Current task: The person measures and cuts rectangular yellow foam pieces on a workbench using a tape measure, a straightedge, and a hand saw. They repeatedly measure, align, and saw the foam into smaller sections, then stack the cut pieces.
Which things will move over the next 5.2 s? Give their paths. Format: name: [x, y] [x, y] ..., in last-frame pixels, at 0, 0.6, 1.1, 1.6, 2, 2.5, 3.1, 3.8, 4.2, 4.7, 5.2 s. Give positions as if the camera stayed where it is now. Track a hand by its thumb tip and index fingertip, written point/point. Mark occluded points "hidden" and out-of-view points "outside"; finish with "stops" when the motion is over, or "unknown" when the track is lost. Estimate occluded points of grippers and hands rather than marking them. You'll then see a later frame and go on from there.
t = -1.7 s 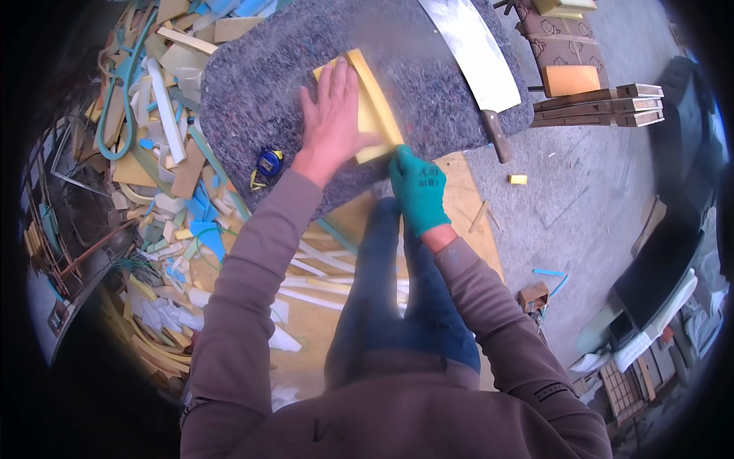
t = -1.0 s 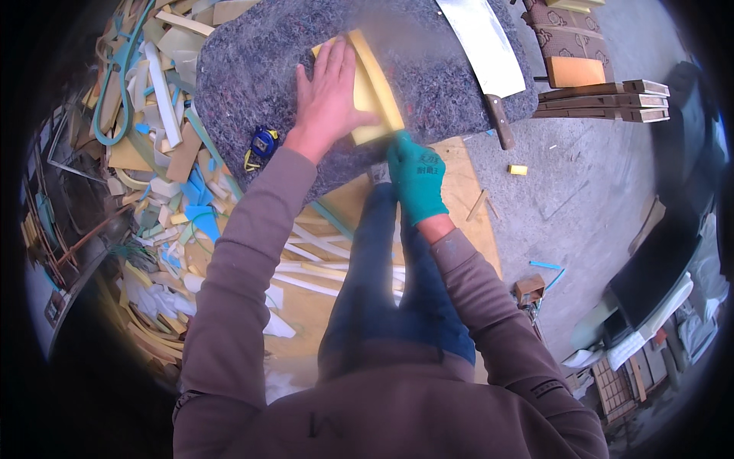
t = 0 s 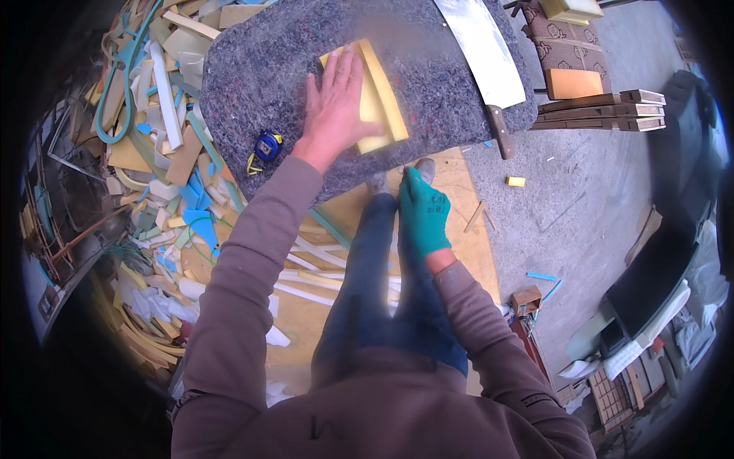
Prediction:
thin saw blade with green handle: [390, 132] [386, 111] [381, 100] [379, 98] [384, 110] [386, 121] [387, 120] [374, 84] [391, 128] [380, 101] [391, 130]
right hand: [405, 186]/[405, 175] [397, 162]/[401, 162] [393, 155]/[396, 152] [395, 151]/[400, 152] [393, 161]/[400, 163] [398, 174]/[402, 173] [399, 173]/[402, 171] [392, 149]/[398, 153] [403, 176]/[406, 178] [398, 159]/[400, 161] [403, 176]/[408, 179]

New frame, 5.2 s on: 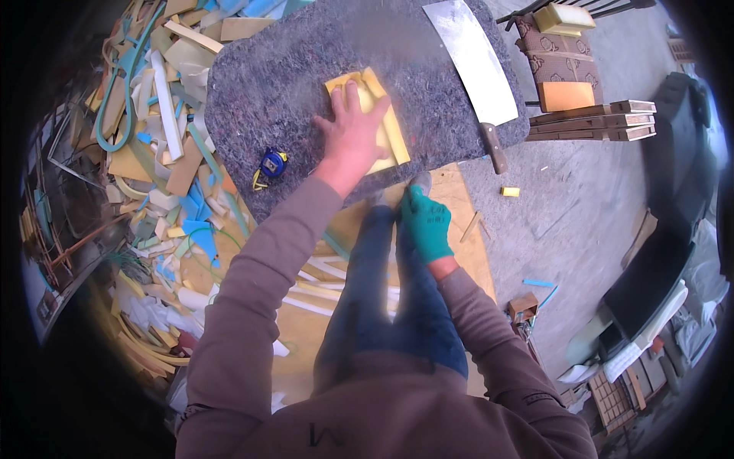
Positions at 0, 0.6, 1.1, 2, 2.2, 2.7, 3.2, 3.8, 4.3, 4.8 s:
yellow foam block: [365, 120] [362, 115] [362, 117] [359, 117] [361, 120] [362, 118] [360, 118] [362, 117] [361, 116] [345, 121]
thin saw blade with green handle: [390, 147] [376, 109] [376, 111] [374, 116] [391, 161] [392, 161] [376, 112] [396, 173] [463, 129] [447, 82]
left hand: [380, 151]/[384, 98] [377, 145]/[379, 94] [377, 147]/[383, 97] [375, 147]/[384, 92] [375, 151]/[384, 93] [376, 148]/[373, 89] [375, 149]/[376, 91] [374, 149]/[385, 85] [363, 126]/[325, 106] [346, 130]/[334, 121]
right hand: [401, 191]/[406, 193] [391, 166]/[397, 170] [396, 175]/[398, 177] [395, 182]/[397, 183] [408, 215]/[412, 216] [410, 222]/[410, 216] [395, 180]/[395, 179] [411, 236]/[413, 231] [451, 212]/[459, 195] [394, 136]/[404, 119]

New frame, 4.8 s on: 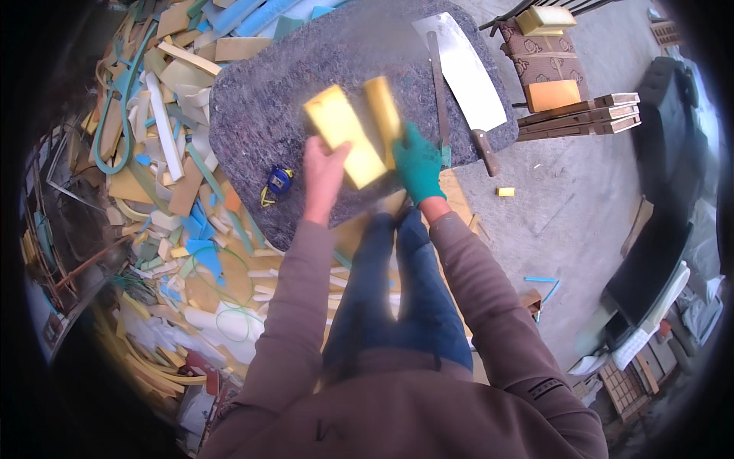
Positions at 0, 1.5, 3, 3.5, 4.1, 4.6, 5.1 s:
yellow foam block: [344, 137] [329, 144] [329, 144] [327, 150] [359, 142] [540, 86] [559, 27]
narrow yellow foam strip: [385, 118] [409, 102] [409, 102] [409, 102] [409, 102] [408, 101] [372, 123]
blue tape measure: [280, 180] [390, 194] [389, 102] [365, 97] [355, 98] [346, 99] [346, 99]
left hand: [346, 145]/[333, 137] [333, 204]/[334, 207] [329, 156]/[317, 160] [329, 163]/[318, 167] [349, 157]/[337, 158] [421, 128]/[397, 101] [382, 145]/[363, 132]
right hand: [391, 147]/[399, 131] [385, 198]/[386, 192] [384, 100]/[388, 99] [352, 94]/[366, 86] [376, 166]/[384, 143] [531, 104]/[519, 90] [551, 31]/[554, 34]

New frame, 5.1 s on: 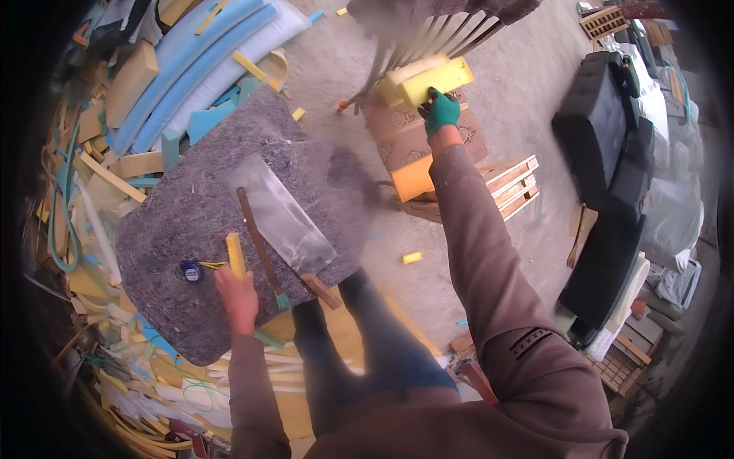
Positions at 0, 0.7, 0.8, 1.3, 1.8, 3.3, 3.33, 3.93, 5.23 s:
yellow foam block: [436, 80] [419, 74] stops
narrow yellow foam strip: [236, 257] [232, 265] [230, 265] [252, 264] hidden [418, 274] stops
blue tape measure: [190, 272] [190, 272] [190, 272] [190, 272] [190, 272] [190, 272] [190, 272] [195, 263] [242, 360]
orange foam block: [415, 178] [415, 178] [415, 178] [415, 178] [415, 178] [206, 288] [191, 289] [169, 306] [219, 294]
left hand: [249, 276]/[231, 268] [245, 279]/[228, 271] [245, 279]/[228, 271] [282, 276]/[259, 263] [267, 285]/[262, 276] [196, 343]/[197, 327] [190, 342]/[193, 326] [181, 338]/[192, 321] [253, 353]/[250, 346]
right hand: [427, 89]/[433, 89] [420, 86]/[422, 81] [417, 89]/[422, 84] [326, 244]/[323, 219] [400, 237]/[401, 234] [278, 291]/[283, 272] [281, 289]/[285, 269] [203, 259]/[198, 234] [250, 328]/[250, 317]

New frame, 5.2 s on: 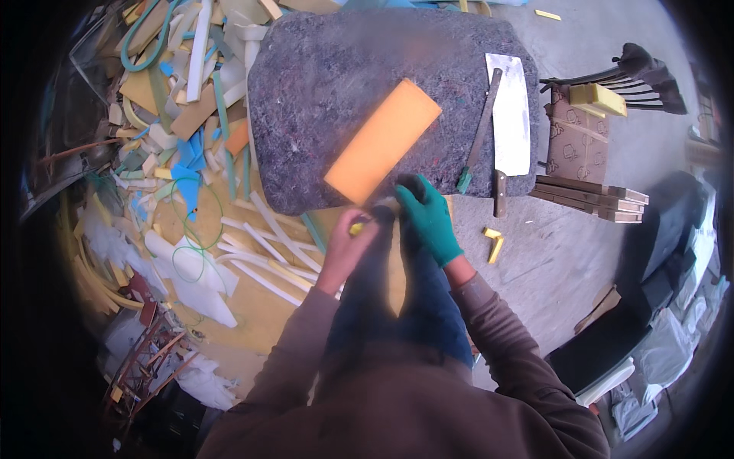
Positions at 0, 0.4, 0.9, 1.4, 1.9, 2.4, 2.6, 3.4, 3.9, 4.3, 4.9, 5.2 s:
large cleaver with wooden handle: [510, 118] [510, 118] [510, 118] [510, 118] [513, 117] [525, 120] [529, 116] [523, 114] [447, 136] [436, 139] stops
blue tape measure: [365, 223] [327, 187] [372, 210] [293, 183] [300, 151] [292, 158] [292, 158] [291, 159] [290, 157] [289, 157] [280, 134] [281, 137]
orange foam block: [382, 141] [379, 133] [388, 120] stops
left hand: [370, 224]/[365, 217] [326, 169]/[330, 175] [374, 225]/[367, 189] [311, 181]/[311, 178] [312, 148]/[310, 145] [305, 155]/[302, 152] [306, 154]/[302, 152] [303, 156]/[301, 152] [302, 156]/[298, 154] [299, 157]/[296, 155] [289, 126]/[277, 117] [379, 129]/[382, 113]
right hand: [396, 194]/[396, 184] [423, 125]/[444, 102] [385, 217]/[381, 203] [456, 162]/[448, 166] [492, 203]/[516, 187] [517, 205]/[526, 187] [531, 201]/[539, 192] [503, 214]/[503, 215] [459, 235]/[460, 220] [451, 235]/[455, 220] [442, 234]/[450, 215] [442, 233]/[450, 215]

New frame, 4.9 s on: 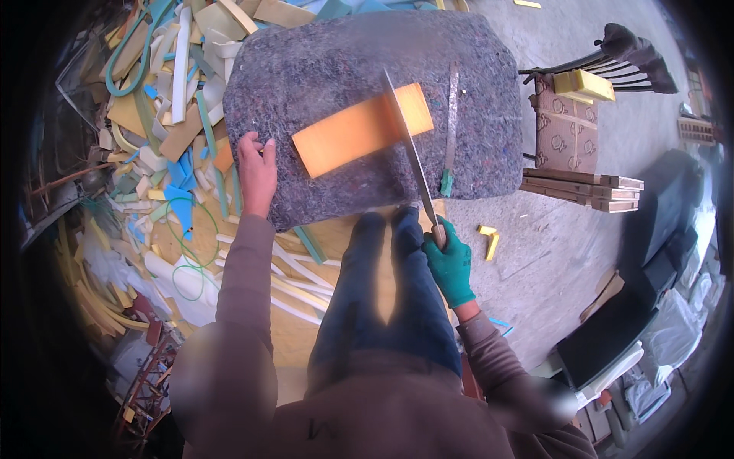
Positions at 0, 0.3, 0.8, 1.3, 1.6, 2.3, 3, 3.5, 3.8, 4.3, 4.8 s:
large cleaver with wooden handle: [408, 143] [409, 142] [404, 137] [391, 104] [387, 97] [405, 145] [405, 147] [408, 158] [401, 136] [410, 169] [498, 143]
orange foam block: [361, 130] [365, 126] [358, 128] [357, 128] [357, 128] [357, 129] [359, 132] [358, 130] [359, 132] [359, 130] [336, 128]
left hand: [268, 144]/[255, 136] [353, 140]/[355, 123] [380, 138]/[384, 116] [380, 141]/[383, 115] [381, 140]/[382, 113] [383, 139]/[381, 113] [383, 139]/[382, 113] [384, 142]/[381, 121] [383, 143]/[378, 122] [384, 140]/[383, 116] [361, 142]/[369, 107]
right hand: [429, 239]/[435, 220] [428, 239]/[435, 220] [425, 233]/[433, 212] [416, 199]/[423, 182] [411, 193]/[417, 174] [433, 242]/[437, 221] [428, 239]/[432, 226] [435, 252]/[438, 239] [427, 226]/[430, 216] [430, 261]/[434, 255] [477, 233]/[494, 220]

